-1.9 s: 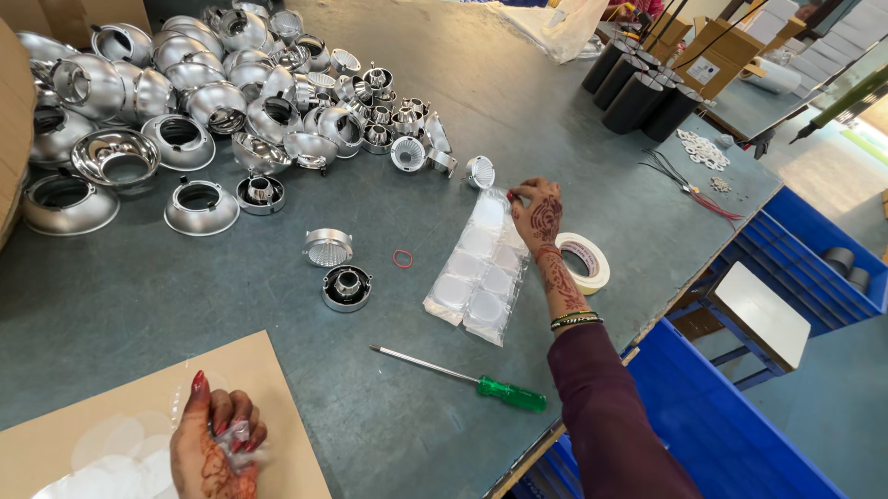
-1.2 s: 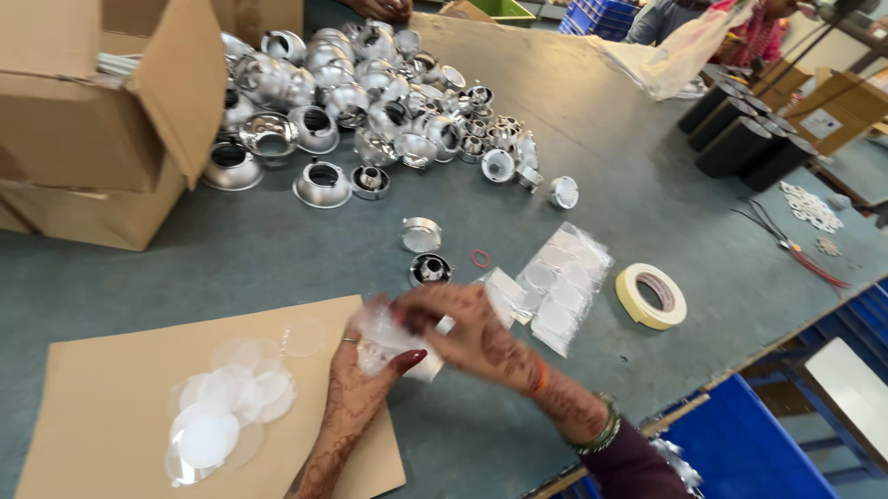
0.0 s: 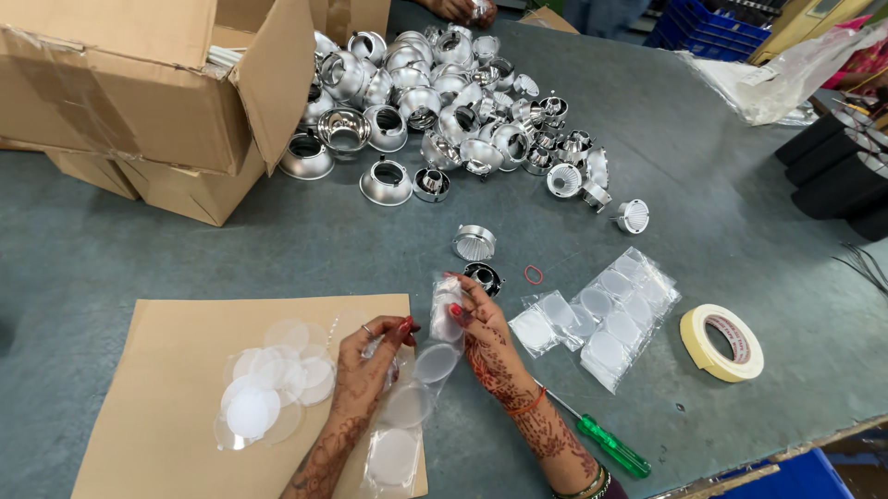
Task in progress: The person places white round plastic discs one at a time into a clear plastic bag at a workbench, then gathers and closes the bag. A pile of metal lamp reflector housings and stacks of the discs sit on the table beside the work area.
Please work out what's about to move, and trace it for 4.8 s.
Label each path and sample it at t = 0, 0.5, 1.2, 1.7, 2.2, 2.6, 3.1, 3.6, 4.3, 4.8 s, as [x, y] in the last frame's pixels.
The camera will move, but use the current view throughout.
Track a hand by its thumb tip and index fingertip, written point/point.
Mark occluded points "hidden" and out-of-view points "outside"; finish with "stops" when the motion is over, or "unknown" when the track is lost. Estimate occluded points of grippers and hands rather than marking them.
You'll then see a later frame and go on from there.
clear plastic disc sleeve strip: [419, 385] [423, 403] [430, 403] [435, 408] [434, 405] [434, 405] [434, 402] [391, 359] [427, 344] [436, 332]
clear plastic disc sleeve strip: hidden hidden hidden hidden hidden hidden hidden [459, 370] [467, 426] [467, 426]
crumpled clear plastic wad: [393, 366] [390, 365] [384, 364] [380, 359] [380, 360] [383, 363] [382, 359] [350, 354] [377, 365] [379, 363]
left hand: [404, 329]/[414, 332] [405, 333]/[416, 330] [401, 335]/[410, 332] [404, 333]/[414, 329] [403, 334]/[414, 335] [399, 338]/[413, 340] [412, 342]/[422, 339] [337, 318]/[354, 317] [386, 330]/[394, 332] [397, 330]/[410, 330]
right hand: [452, 310]/[448, 277] [436, 334]/[429, 281] [431, 329]/[434, 291] [436, 328]/[424, 324] [425, 342]/[427, 332] [430, 337]/[426, 332] [435, 341]/[434, 327] [482, 295]/[480, 292] [444, 334]/[441, 324] [454, 324]/[455, 312]

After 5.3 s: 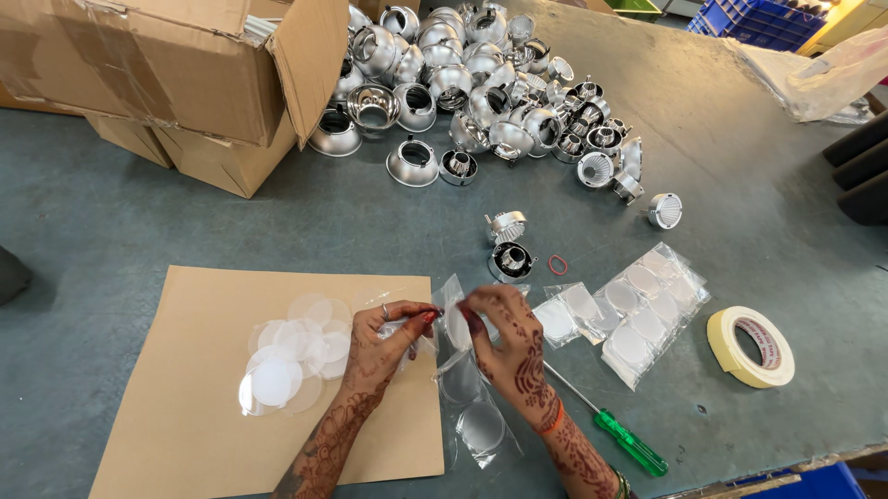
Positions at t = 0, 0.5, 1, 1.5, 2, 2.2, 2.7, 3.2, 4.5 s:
clear plastic disc sleeve strip: [455, 333] [449, 340] [448, 341] [447, 346] [445, 348] [446, 348] [442, 349] [439, 349] [457, 343]
crumpled clear plastic wad: [400, 340] [405, 341] [407, 335] [409, 340] [414, 345] [416, 348] [406, 343] [400, 338] [413, 360]
left hand: [425, 319]/[436, 314] [437, 326]/[444, 322] [437, 322]/[436, 318] [444, 328]/[440, 317] [443, 335]/[440, 318] [445, 335]/[441, 320] [438, 327]/[440, 317] [429, 324]/[435, 318] [419, 330]/[431, 334]
right hand: [472, 318]/[466, 302] [456, 330]/[462, 296] [461, 316]/[454, 309] [458, 325]/[455, 314] [448, 336]/[454, 315] [449, 334]/[455, 317] [455, 329]/[458, 319] [456, 334]/[454, 320] [472, 315]/[465, 314]

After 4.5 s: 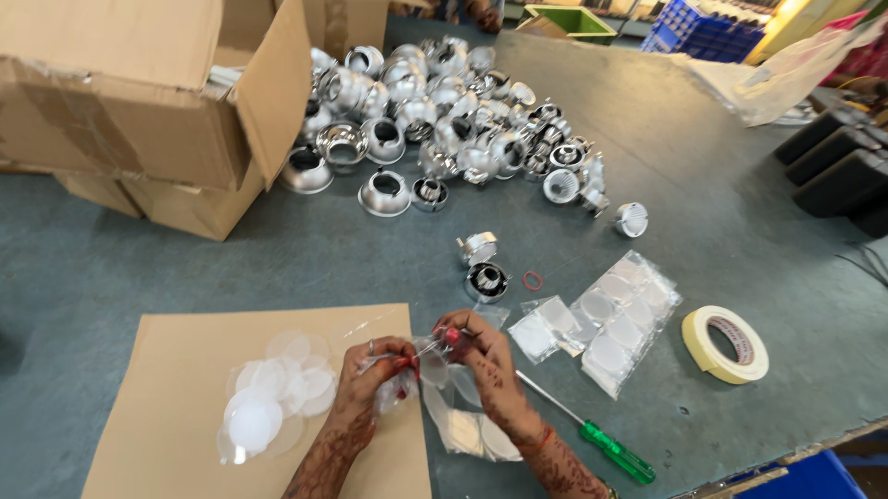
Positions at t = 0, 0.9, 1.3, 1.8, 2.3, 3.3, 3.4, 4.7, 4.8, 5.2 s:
clear plastic disc sleeve strip: [438, 367] [442, 362] [449, 349] [420, 337] [410, 336] [408, 351] [408, 353] [412, 328] [411, 334] [419, 334]
crumpled clear plastic wad: [395, 388] [388, 392] [400, 402] [388, 368] [357, 372] [355, 383] [348, 389] [372, 400] [370, 402] [377, 410]
left hand: [400, 357]/[413, 360] [394, 348]/[394, 359] [419, 361]/[422, 363] [410, 348]/[412, 348] [349, 323]/[366, 331] [380, 345]/[382, 352] [372, 346]/[378, 349] [391, 360]/[401, 357] [383, 361]/[398, 361] [406, 360]/[399, 351]
right hand: [450, 338]/[444, 338] [481, 327]/[462, 316] [490, 310]/[478, 312] [420, 360]/[428, 354] [463, 334]/[452, 341] [446, 338]/[445, 334] [449, 349]/[445, 328] [451, 327]/[449, 329] [449, 328]/[447, 330] [458, 327]/[463, 321]

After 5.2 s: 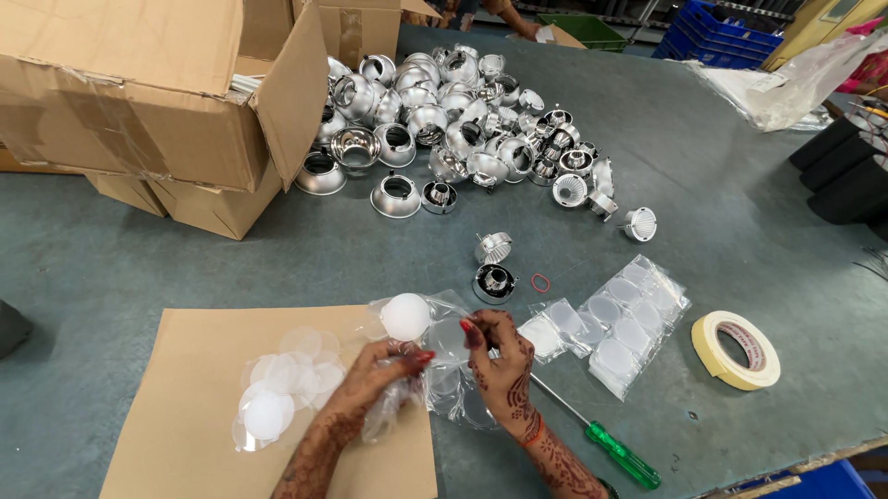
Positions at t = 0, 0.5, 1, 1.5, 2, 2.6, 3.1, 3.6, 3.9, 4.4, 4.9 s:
clear plastic disc sleeve strip: [427, 333] [418, 328] [424, 330] [413, 323] [405, 314] [402, 324] [398, 330] [398, 339] [429, 359] [430, 341] [422, 328]
crumpled clear plastic wad: [386, 408] [383, 408] [389, 397] [404, 394] [405, 394] [437, 385] [427, 405] [428, 398] [428, 403] [423, 384] [399, 386]
small stack of white plastic discs: hidden hidden hidden [447, 337] [450, 329] [499, 337] [424, 358] [433, 355] [472, 330] [477, 338] [459, 358]
left hand: [414, 359]/[408, 350] [406, 368]/[409, 364] [408, 348]/[411, 341] [418, 339]/[430, 334] [417, 341]/[428, 334] [434, 358]/[433, 361] [433, 394]/[433, 388] [438, 397]/[437, 399] [440, 402]/[444, 401] [451, 384]/[432, 307] [414, 337]/[422, 331]
right hand: [466, 327]/[471, 321] [449, 340]/[457, 304] [461, 337]/[462, 310] [433, 355]/[447, 324] [471, 335]/[469, 299] [505, 314]/[497, 295] [434, 375]/[417, 341] [446, 346]/[431, 348] [489, 320]/[474, 316] [487, 318]/[470, 319] [435, 364]/[446, 357]

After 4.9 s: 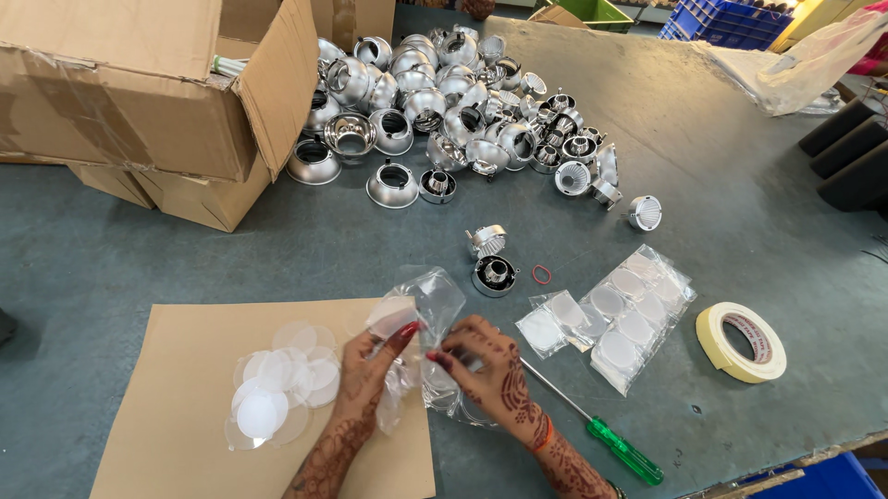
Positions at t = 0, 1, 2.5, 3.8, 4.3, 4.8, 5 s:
clear plastic disc sleeve strip: [420, 322] [427, 370] [443, 377] [433, 316] [446, 329] [392, 346] [381, 355]
crumpled clear plastic wad: [397, 381] [414, 381] [413, 372] [396, 370] [416, 344] [384, 353] [379, 358]
small stack of white plastic discs: [458, 352] [431, 342] [461, 318] [516, 290] [273, 403] [236, 436] [236, 436]
left hand: [412, 332]/[420, 325] [435, 367]/[441, 357] [424, 349]/[434, 335] [384, 329]/[396, 315] [396, 337]/[395, 312] [370, 309]/[369, 300] [367, 323]/[359, 280]
right hand: [433, 358]/[445, 352] [434, 355]/[427, 321] [470, 318]/[463, 302] [535, 285]/[518, 276] [286, 399]/[256, 365] [371, 354]/[373, 290] [369, 365]/[379, 317]

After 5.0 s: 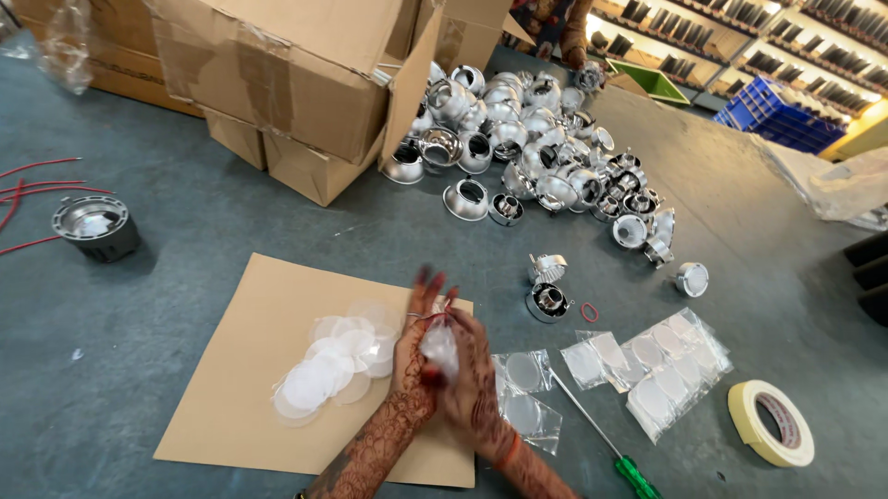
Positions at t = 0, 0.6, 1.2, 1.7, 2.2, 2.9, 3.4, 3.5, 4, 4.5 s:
clear plastic disc sleeve strip: [524, 396] [524, 396] [508, 403] [522, 325] [459, 338] [499, 353] [491, 356] [491, 359] [495, 358] [494, 376]
crumpled clear plastic wad: [437, 349] [448, 369] [421, 352] [447, 376] [421, 335] [423, 339] [426, 338] [421, 333] [425, 335] [449, 346]
left hand: [431, 316]/[429, 276] [442, 330]/[461, 316] [419, 302]/[430, 335] [464, 329]/[474, 371] [447, 319]/[451, 327] [451, 338]/[455, 341] [455, 335]/[460, 337] [449, 325]/[455, 329] [451, 332]/[459, 328] [490, 366]/[477, 321]
right hand: [434, 351]/[448, 312] [456, 338]/[464, 300] [490, 391]/[485, 351] [530, 311]/[529, 296] [500, 361]/[488, 345] [507, 315]/[509, 280] [497, 322]/[502, 283] [492, 330]/[502, 284] [494, 325]/[488, 297] [495, 331]/[475, 297]

